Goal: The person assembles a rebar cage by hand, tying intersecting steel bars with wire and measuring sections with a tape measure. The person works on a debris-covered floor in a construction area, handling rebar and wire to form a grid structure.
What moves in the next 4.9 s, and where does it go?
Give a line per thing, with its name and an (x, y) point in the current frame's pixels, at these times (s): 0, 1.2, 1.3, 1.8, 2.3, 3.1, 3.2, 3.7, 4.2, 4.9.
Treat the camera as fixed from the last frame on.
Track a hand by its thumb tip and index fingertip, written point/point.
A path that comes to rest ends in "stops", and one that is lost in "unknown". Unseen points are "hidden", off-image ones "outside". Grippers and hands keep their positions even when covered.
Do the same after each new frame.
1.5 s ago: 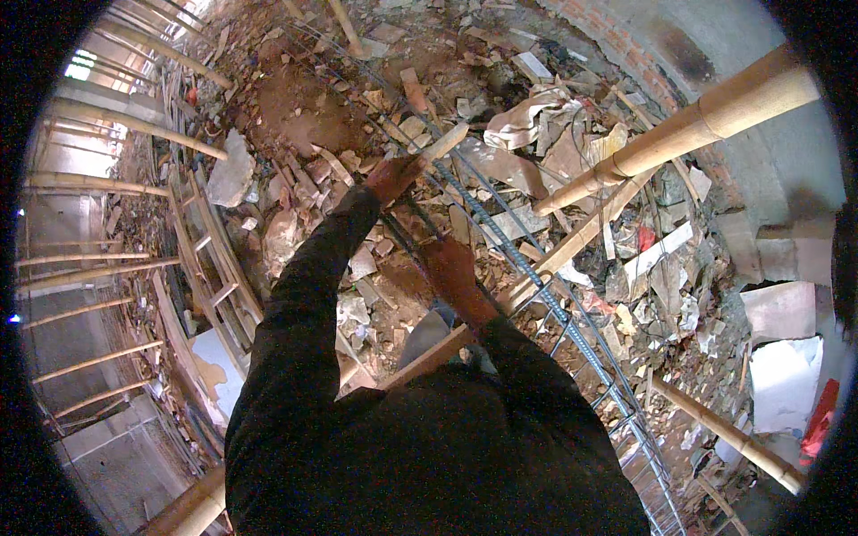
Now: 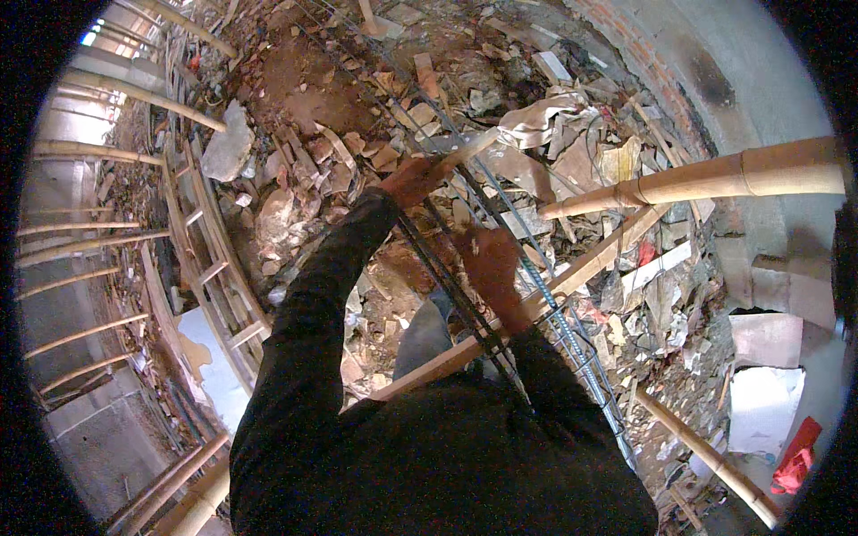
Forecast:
short wooden plank: (456, 155) (437, 196) (444, 200) (443, 198) (443, 203) (416, 188) (412, 188) (465, 244) (464, 216) (335, 367)
left hand: (447, 171)/(444, 164) (382, 225)/(378, 194) (397, 240)/(398, 214) (391, 234)/(396, 203) (394, 240)/(399, 214) (371, 248)/(369, 205) (367, 257)/(357, 209) (427, 300)/(409, 258) (416, 274)/(403, 231) (365, 429)/(334, 421)
right hand: (462, 230)/(468, 220) (473, 144)/(468, 145) (485, 160)/(483, 163) (471, 140)/(474, 135) (471, 159)/(489, 156) (443, 140)/(452, 124) (445, 143)/(447, 117) (553, 193)/(559, 173) (625, 242)/(637, 241) (627, 226)/(647, 219)

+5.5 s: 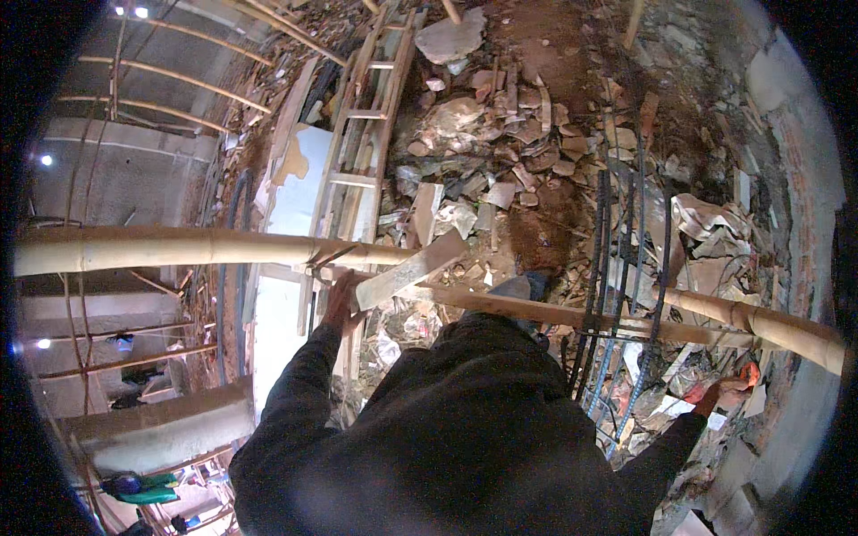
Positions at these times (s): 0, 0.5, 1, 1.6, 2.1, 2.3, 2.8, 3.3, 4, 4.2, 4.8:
short wooden plank: (410, 271) (404, 269) (383, 271) (388, 267) (388, 265) (386, 266) (415, 273) hidden hidden hidden hidden
orange tape measure: (749, 374) (730, 381) (745, 381) (724, 388) (714, 371) (693, 359) (643, 331) (618, 359) (641, 388) (634, 384) (634, 379)
left hand: (365, 312)/(356, 275) (372, 306)/(358, 267) (348, 300)/(342, 267) (351, 292)/(346, 265) (349, 294)/(343, 259) (358, 300)/(343, 256) (410, 242)/(411, 223) (612, 296)/(617, 287) (659, 175)/(656, 161) (652, 173)/(647, 159) (650, 169)/(644, 158)
right hand: (750, 375)/(751, 378) (727, 376)/(738, 378) (750, 381)/(753, 382) (729, 383)/(731, 376) (708, 367)/(714, 361) (681, 352)/(698, 347) (627, 328)/(650, 314) (606, 368)/(635, 346) (641, 383)/(650, 375) (633, 384)/(644, 377) (633, 380)/(646, 374)

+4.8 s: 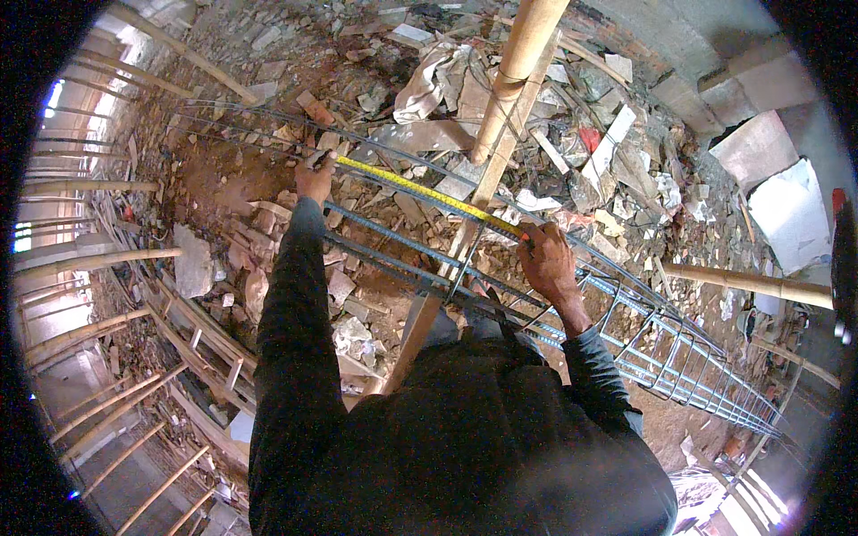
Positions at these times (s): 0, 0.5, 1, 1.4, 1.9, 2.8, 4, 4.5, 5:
orange tape measure: (530, 237) (529, 237) (530, 238) (531, 236) (531, 234) (526, 236) (454, 285) (419, 309) (401, 322)
left hand: (335, 157)/(327, 156) (331, 156)/(319, 153) (336, 159)/(321, 154) (340, 155)/(330, 150) (335, 155)/(317, 152) (297, 196)/(282, 197) (425, 290)/(430, 268) (395, 297)/(423, 278) (420, 306)/(394, 311)
right hand: (525, 245)/(525, 228) (523, 247)/(523, 230) (524, 244)/(526, 228) (526, 242)/(527, 228) (524, 243)/(525, 227) (522, 238)/(522, 226) (457, 288)/(486, 232) (434, 316)/(430, 281) (495, 233)/(496, 221)

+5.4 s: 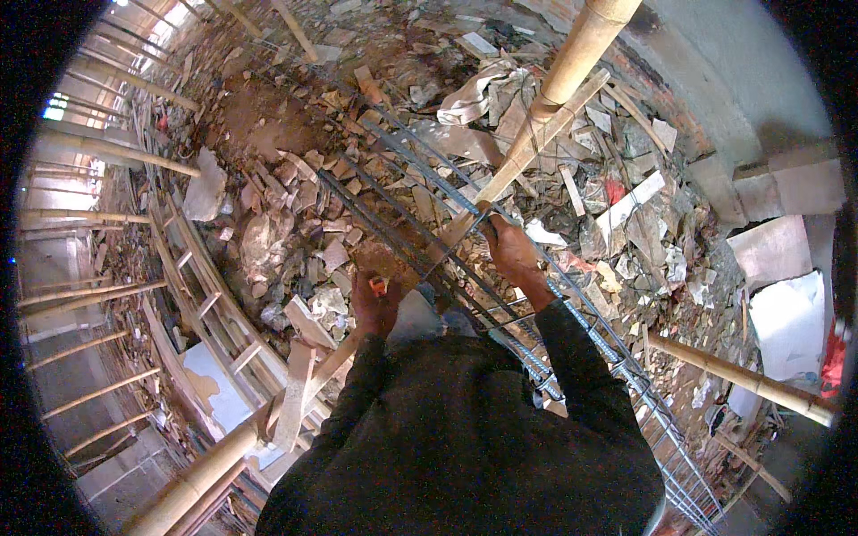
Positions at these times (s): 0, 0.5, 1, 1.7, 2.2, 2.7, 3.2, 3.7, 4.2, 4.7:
orange tape measure: (378, 285) (372, 286) (371, 287) (381, 283) (382, 282) (382, 283) (382, 282) (383, 282) (383, 277) (353, 218)
left hand: (395, 279)/(377, 273) (387, 282)/(370, 275) (388, 282)/(369, 276) (393, 277)/(378, 270) (390, 276)/(376, 265) (391, 277)/(375, 267) (396, 276)/(378, 269) (394, 275)/(378, 269) (392, 270)/(376, 269) (362, 205)/(365, 216)
right hand: (484, 229)/(489, 224) (485, 230)/(491, 225) (491, 234)/(496, 233) (483, 260)/(488, 244) (461, 262)/(462, 263) (465, 268)/(463, 267) (470, 279)/(475, 262) (457, 286)/(469, 283) (464, 296)/(473, 284) (460, 308)/(474, 295)

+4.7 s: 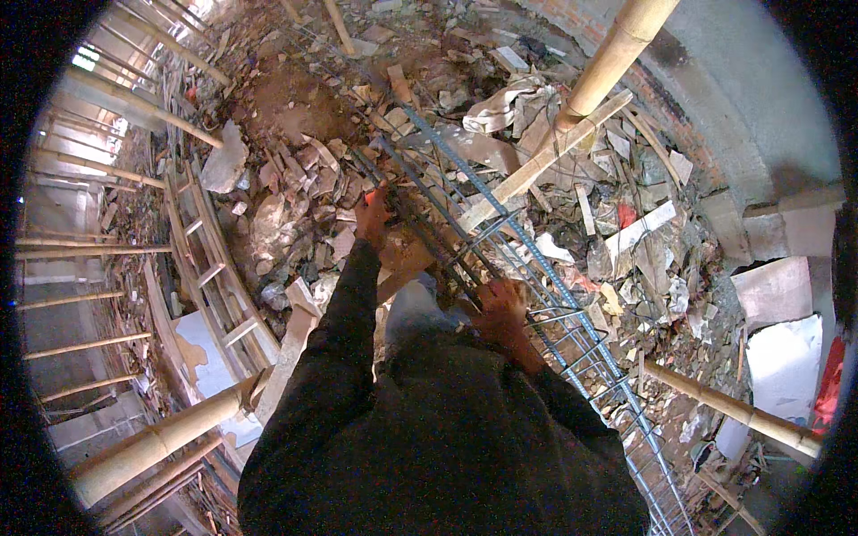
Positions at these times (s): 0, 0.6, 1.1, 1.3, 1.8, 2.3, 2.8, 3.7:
orange tape measure: (373, 198) (376, 203) (380, 212) (362, 226) (427, 258) (497, 254) (532, 232) (522, 243)
left hand: (384, 187)/(385, 199) (392, 195)/(390, 203) (391, 202)/(386, 207) (371, 213)/(382, 218) (413, 241)/(433, 248) (407, 196)/(400, 199) (413, 116)/(406, 110) (399, 119)/(388, 114)
right hand: (468, 297)/(483, 287) (479, 308)/(487, 301) (476, 315)/(492, 308) (460, 295)/(478, 274) (412, 270)/(432, 236) (487, 267)/(495, 243) (520, 229)/(525, 221) (512, 237)/(522, 223)

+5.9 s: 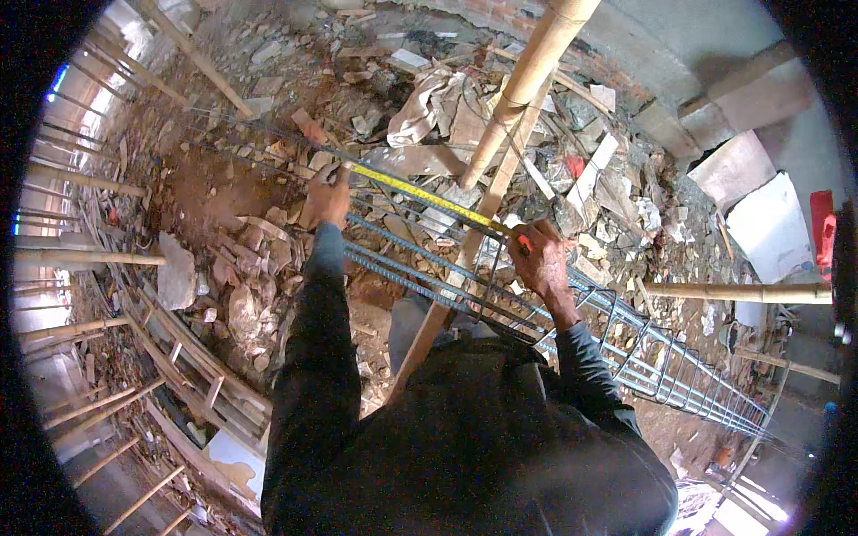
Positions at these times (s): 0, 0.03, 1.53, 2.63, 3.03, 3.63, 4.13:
orange tape measure: (524, 243) (524, 242) hidden hidden hidden (453, 310) (503, 314)
left hand: (348, 167)/(331, 162) (345, 166)/(328, 161) (457, 314)/(441, 308) (478, 338)/(473, 305) (482, 338)/(472, 311) (437, 309)/(442, 292) (311, 252)/(309, 242)
right hand: (512, 248)/(516, 235) (513, 248)/(517, 235) (471, 249)/(477, 260) (503, 230)/(513, 224) (510, 226)/(521, 210) (443, 315)/(437, 272) (494, 315)/(493, 304)

